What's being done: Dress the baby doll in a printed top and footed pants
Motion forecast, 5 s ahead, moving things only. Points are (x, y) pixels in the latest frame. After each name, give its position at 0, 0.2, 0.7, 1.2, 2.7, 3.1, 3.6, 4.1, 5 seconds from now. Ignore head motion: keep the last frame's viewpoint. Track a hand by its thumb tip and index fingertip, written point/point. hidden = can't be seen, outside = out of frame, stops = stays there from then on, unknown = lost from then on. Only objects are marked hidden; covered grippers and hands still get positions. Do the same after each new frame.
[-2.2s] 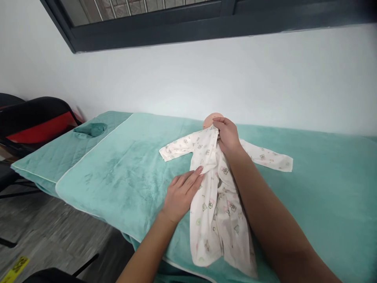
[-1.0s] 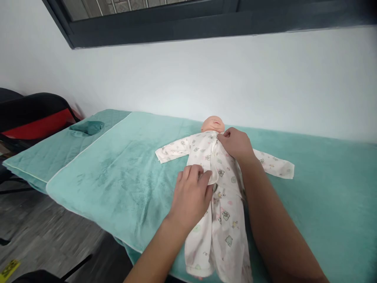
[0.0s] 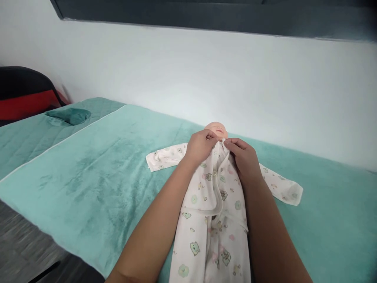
left hand: (219, 139)/(219, 142) (220, 139)/(223, 143) (219, 141)/(222, 141) (219, 139)/(223, 137) (214, 146)/(220, 138) (213, 142)/(219, 140) (219, 153)/(219, 158) (223, 148)/(220, 152) (217, 146)/(213, 149)
right hand: (224, 144)/(224, 145) (226, 143)/(225, 143) (225, 143)/(223, 143) (222, 145)/(219, 144) (224, 145)/(221, 143) (225, 145)/(222, 142) (219, 155)/(227, 165) (224, 148)/(226, 155) (221, 154)/(222, 157)

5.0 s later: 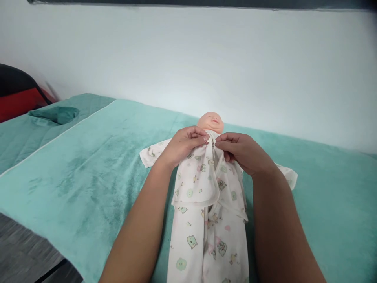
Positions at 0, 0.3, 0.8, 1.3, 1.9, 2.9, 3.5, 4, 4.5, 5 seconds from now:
left hand: (210, 138)/(207, 141) (211, 138)/(208, 139) (216, 143)/(212, 141) (215, 142)/(211, 141) (213, 145)/(211, 139) (214, 162)/(214, 163) (218, 164)/(218, 160) (218, 164)/(219, 158) (218, 164)/(215, 158) (211, 167)/(216, 161)
right hand: (215, 145)/(217, 149) (218, 141)/(224, 147) (217, 142)/(217, 144) (216, 142)/(214, 142) (215, 141)/(212, 139) (215, 168)/(222, 175) (219, 157)/(222, 170) (221, 156)/(221, 169) (212, 170)/(219, 168) (211, 167)/(219, 168)

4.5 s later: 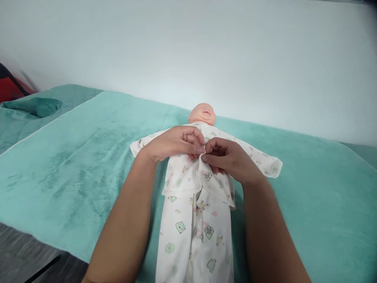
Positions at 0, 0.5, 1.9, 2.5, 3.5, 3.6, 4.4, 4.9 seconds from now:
printed baby top: (200, 162) (197, 162) (196, 169) (202, 164) (205, 162) (206, 170) stops
printed baby pants: (196, 232) (196, 232) (196, 232) (196, 232) (196, 232) (196, 232) (197, 221) (198, 227)
left hand: (206, 153)/(203, 148) (199, 157)/(204, 150) (183, 191)/(187, 172) (143, 160)/(141, 146) (127, 158)/(136, 144) (126, 170)/(135, 156) outside/(172, 266) outside
right hand: (201, 159)/(208, 157) (200, 156)/(208, 157) (225, 195)/(221, 193) (260, 183)/(268, 170) (272, 181)/(271, 169) (267, 204)/(266, 190) outside/(219, 281) outside

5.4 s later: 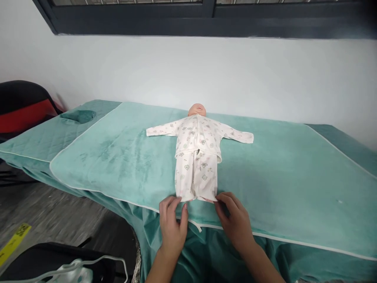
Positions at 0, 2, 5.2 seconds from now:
left hand: (182, 207)/(182, 198) (190, 136)/(183, 129) (177, 146)/(179, 141)
right hand: (218, 204)/(216, 202) (215, 142)/(220, 132) (298, 150)/(303, 145)

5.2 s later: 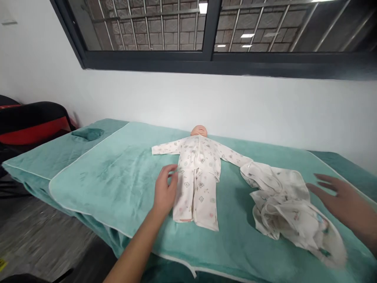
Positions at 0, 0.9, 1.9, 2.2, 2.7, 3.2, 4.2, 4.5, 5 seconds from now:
white clothes with teal print: (292, 208) (260, 176) stops
left hand: (176, 173)/(178, 167) (194, 137)/(199, 135) (197, 140)/(200, 140) (196, 142)/(199, 141) (195, 140)/(199, 140) (195, 141)/(201, 140) (200, 150)/(199, 149) stops
right hand: (304, 184)/(309, 179) (196, 137)/(199, 139) (203, 143)/(201, 135) (201, 140)/(201, 141) (202, 141)/(202, 142) (201, 142)/(201, 145) (198, 142)/(199, 148) stops

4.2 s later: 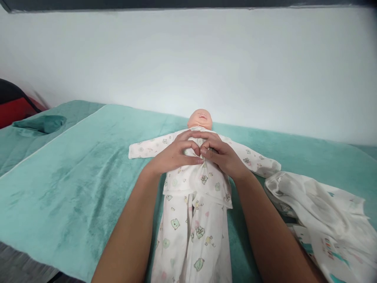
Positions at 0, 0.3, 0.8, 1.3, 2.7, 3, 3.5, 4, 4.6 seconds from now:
printed baby top: (199, 165) (198, 166) (198, 165) (198, 164) (198, 151) (198, 151) (197, 150) (197, 149) (194, 152)
white clothes with teal print: (322, 222) (322, 222) (322, 222) (322, 222) (322, 222) (322, 222) (322, 222) (367, 241) (319, 222)
left hand: (204, 161)/(202, 159) (207, 160)/(201, 159) (208, 159)/(201, 160) (202, 154)/(193, 155) (148, 149)/(155, 136) (149, 142)/(158, 131) (166, 137)/(171, 135) (164, 135)/(169, 137) (168, 134)/(170, 140)
right hand: (200, 149)/(202, 159) (202, 150)/(202, 160) (202, 149)/(205, 159) (201, 151)/(206, 160) (245, 143)/(245, 138) (233, 141)/(226, 131) (224, 145)/(219, 140) (267, 172)/(267, 162) (178, 138)/(177, 136)

